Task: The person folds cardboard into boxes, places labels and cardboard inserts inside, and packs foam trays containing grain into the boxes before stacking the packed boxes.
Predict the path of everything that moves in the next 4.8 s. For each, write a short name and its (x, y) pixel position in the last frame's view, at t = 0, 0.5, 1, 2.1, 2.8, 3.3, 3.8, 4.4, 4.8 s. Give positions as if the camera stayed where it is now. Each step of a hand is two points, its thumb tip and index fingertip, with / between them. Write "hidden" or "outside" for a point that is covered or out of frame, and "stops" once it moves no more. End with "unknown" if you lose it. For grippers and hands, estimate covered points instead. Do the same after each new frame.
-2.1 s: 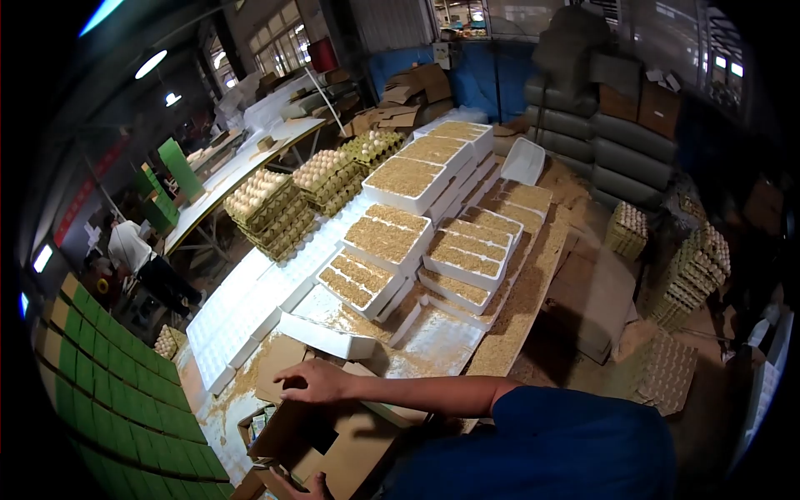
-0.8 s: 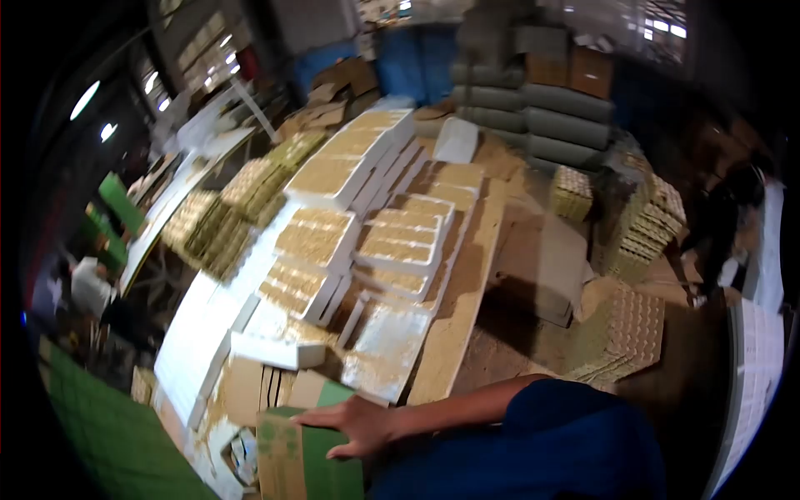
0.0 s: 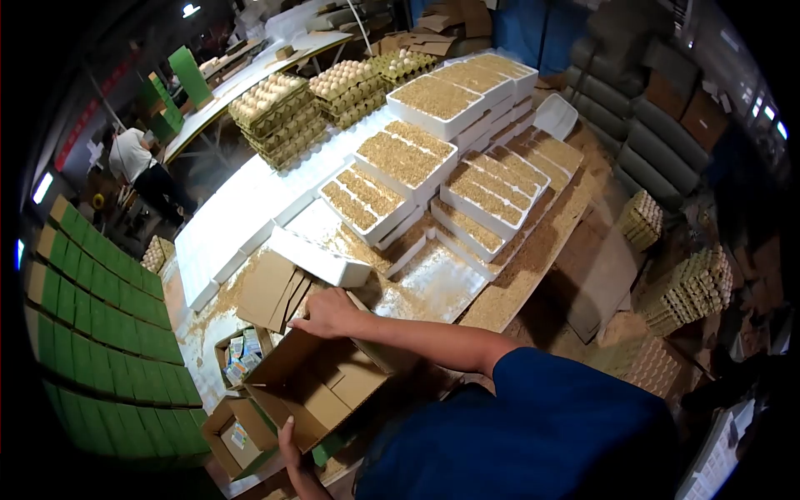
green and brown cardboard box: (319, 381) (324, 375) (325, 379) (323, 398) (299, 383) (300, 371) (300, 354) (300, 372) (317, 357)
white foam tray of grain: (405, 159) (405, 157) (398, 162) (275, 400) (281, 386) (293, 358) (286, 332) (292, 363) (335, 355)
brown cardboard insert sheet: (265, 291) (265, 291) (265, 291) (265, 291) (265, 291) (265, 291) (261, 289) (202, 283) (280, 381)
left hand: (287, 419)/(289, 410) (283, 419)/(286, 412) (285, 417)/(286, 409) (280, 415)/(295, 405) (282, 422)/(293, 416) (273, 299)/(267, 287) (287, 275)/(280, 275) (174, 276)/(172, 270) (307, 408)/(307, 401)
right hand: (292, 325)/(317, 311) (415, 167)/(420, 181) (424, 177)/(422, 187) (319, 379)/(339, 381) (321, 343)/(313, 321) (342, 336)/(340, 318) stops

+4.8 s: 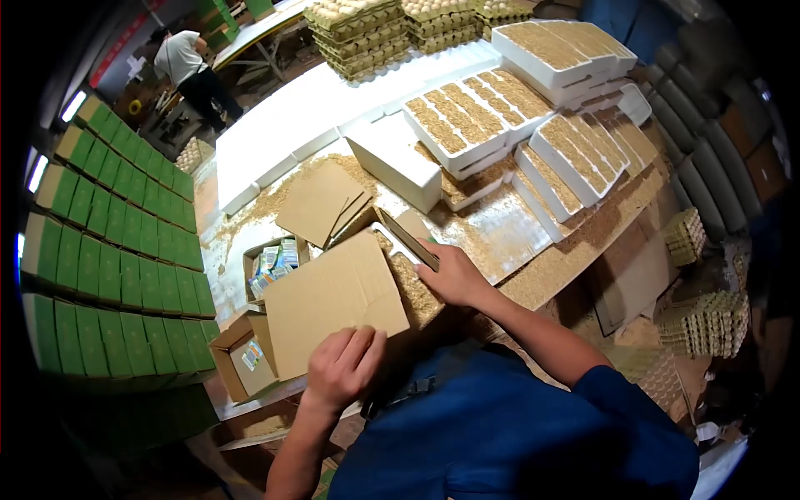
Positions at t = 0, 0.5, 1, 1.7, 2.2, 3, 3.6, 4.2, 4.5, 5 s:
green and brown cardboard box: (381, 281) (374, 292) (374, 293) (372, 294) (382, 285) (362, 296) (367, 302) stops
white foam tray of grain: (410, 281) (399, 246) (399, 242) hidden hidden hidden hidden hidden hidden hidden
brown cardboard insert sheet: (335, 304) (350, 302) (363, 297) (372, 291) (378, 289) (375, 291) (368, 302) (371, 302) (371, 302) (378, 298)
small colorful label: hidden hidden hidden hidden hidden hidden (253, 276) (258, 273) (256, 273) (360, 308)
left hand: (369, 342)/(376, 334) (421, 322)/(422, 315) (401, 304)/(385, 259) (397, 333)/(380, 268) (394, 337)/(390, 264) (383, 343)/(387, 297) (269, 284)/(263, 276) (269, 282)/(271, 277) (267, 279)/(262, 276) (348, 336)/(347, 329)
right hand: (418, 265)/(417, 243) (421, 265)/(419, 243) (420, 261)/(416, 245) (423, 264)/(422, 244) (431, 262)/(426, 242) (425, 262)/(419, 245) (425, 266)/(418, 258) (429, 261)/(426, 267) (429, 262)/(421, 264) (427, 263)/(423, 252)

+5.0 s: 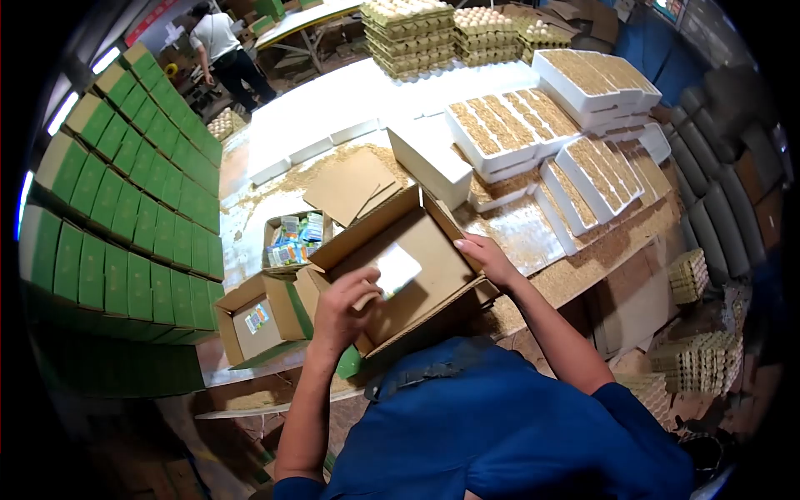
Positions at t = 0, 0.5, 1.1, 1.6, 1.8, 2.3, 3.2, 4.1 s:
green and brown cardboard box: (398, 275) (405, 267) (390, 273) (374, 289) (356, 289) (247, 292) (222, 323) (240, 309)
brown cardboard insert sheet: (402, 275) (403, 275) (390, 271) (382, 281) (366, 283) (251, 291) (236, 315) (233, 322)
small colorful label: (394, 271) (419, 291) (409, 294) (397, 312) (379, 317) (265, 312) (249, 339) (246, 336)
green and brown cardboard box: (344, 356) (344, 356) (344, 356) (344, 356) (344, 356) (344, 356) (344, 356) (350, 304)
left hand: (376, 298)/(378, 289) (338, 315)/(335, 296) (382, 318)/(352, 286) (367, 324)/(345, 293) (334, 327)/(320, 301) (244, 353)/(250, 351) (231, 341)/(239, 339) (331, 350)/(324, 344)
right hand: (457, 245)/(451, 238) (464, 229)/(448, 230) (424, 267)/(432, 224) (432, 262)/(431, 262) (429, 262)/(421, 269) (296, 265)/(298, 273) (265, 316)/(284, 314) (454, 255)/(458, 232)

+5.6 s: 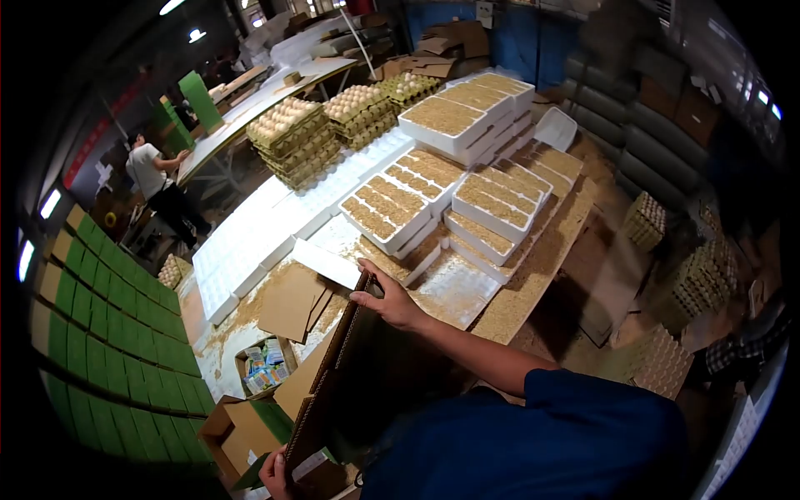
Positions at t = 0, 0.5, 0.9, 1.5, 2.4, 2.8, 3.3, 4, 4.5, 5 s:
green and brown cardboard box: (328, 381) (369, 368) (358, 372) (320, 375) (305, 363) (343, 389) (371, 389) (367, 356) (358, 363) (358, 366)
left hand: (277, 457)/(286, 456) (268, 443)/(261, 435) (276, 416)/(267, 400) (309, 408)/(266, 380) (311, 402)/(286, 383) (273, 413)/(281, 402) (293, 420)/(313, 413) (324, 410)/(331, 406) (328, 413)/(327, 405) (326, 415)/(323, 406)
right hand: (354, 295)/(363, 261) (369, 312)/(354, 272) (335, 352)/(325, 318) (348, 351)/(336, 336) (408, 409)/(386, 358) (371, 372)/(366, 333) (342, 372)/(353, 344) (403, 224)/(423, 229) (396, 223)/(405, 227) (410, 226)/(416, 228)

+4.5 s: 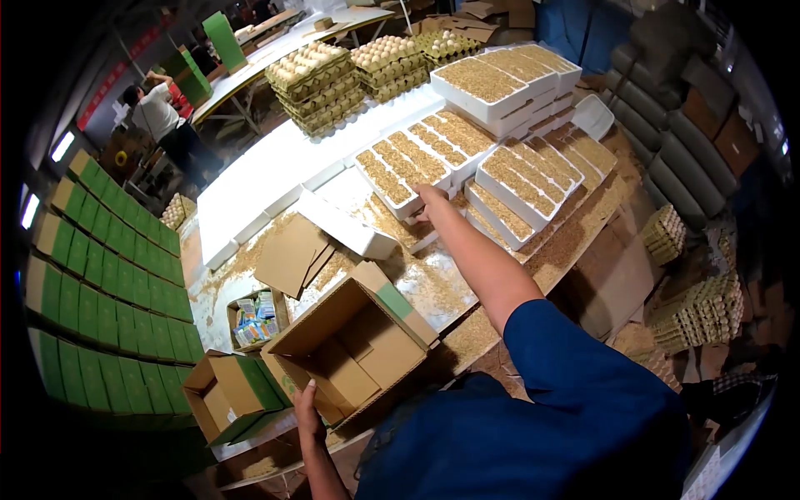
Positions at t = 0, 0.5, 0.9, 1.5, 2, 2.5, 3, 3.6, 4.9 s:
green and brown cardboard box: (346, 350) (345, 349) (349, 350) (354, 353) (341, 367) (350, 363) (345, 351) (351, 346) (339, 334)
white foam tray of grain: (401, 169) (405, 174) (416, 188) (402, 249) (354, 342) (341, 340) (344, 347) (350, 347) (341, 328)
brown cardboard insert sheet: (290, 254) (290, 254) (290, 254) (290, 254) (290, 254) (290, 254) (290, 254) (290, 254) (280, 211)
left hand: (311, 383)/(312, 373) (309, 385)/(308, 373) (309, 385)/(310, 373) (308, 382)/(308, 369) (303, 381)/(305, 368) (289, 386)/(311, 372) (302, 387)/(310, 379) (305, 383)/(293, 364) (247, 316)/(235, 313)
right hand: (412, 186)/(421, 191) (427, 193)/(433, 195) (441, 197)/(438, 207) (463, 239)/(443, 240) (385, 324)/(390, 324) (361, 317)/(358, 316) (368, 316)/(358, 297) (315, 283)/(307, 274) (301, 216)/(297, 210)

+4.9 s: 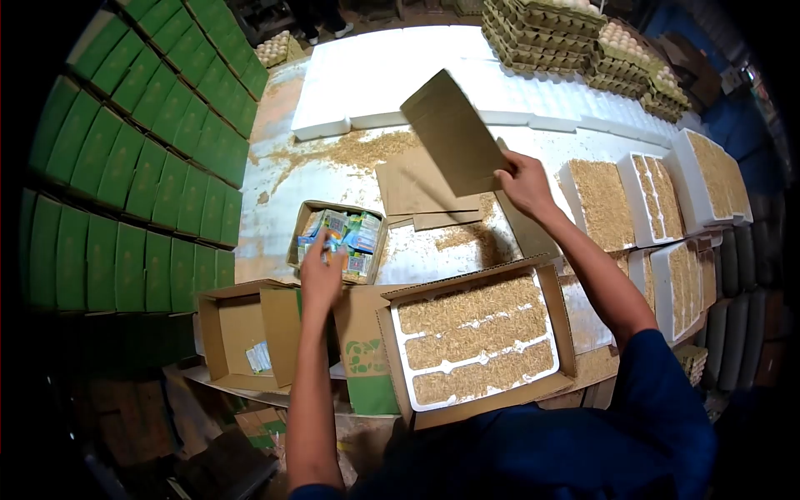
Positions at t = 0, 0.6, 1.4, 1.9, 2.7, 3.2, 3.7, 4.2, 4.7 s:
green and brown cardboard box: (478, 344) (478, 344) (468, 341) (468, 330) (456, 323) (463, 321) (402, 295) (251, 317) (257, 317)
brown cardboard insert sheet: (455, 134) (548, 306) (478, 342) (481, 334) (459, 317) (457, 323) (385, 294) (234, 315) (247, 313)
small colorful label: (331, 231) (326, 205) (471, 373) (477, 370) (468, 359) (464, 365) (395, 336) (242, 350) (239, 350)
left hand: (344, 251)/(323, 231) (318, 208)/(314, 207) (450, 362)/(465, 328) (458, 383)/(486, 357) (445, 383)/(420, 334) (428, 388)/(409, 340) (200, 382)/(188, 366) (216, 350)/(230, 347) (207, 343)/(224, 337)
right hand: (501, 173)/(496, 159) (643, 296)/(639, 242) (522, 339)/(516, 310) (582, 343)/(560, 322) (505, 346)/(518, 299) (526, 339)/(518, 312) (469, 347)/(443, 336) (291, 343)/(291, 339) (275, 351)/(296, 332)

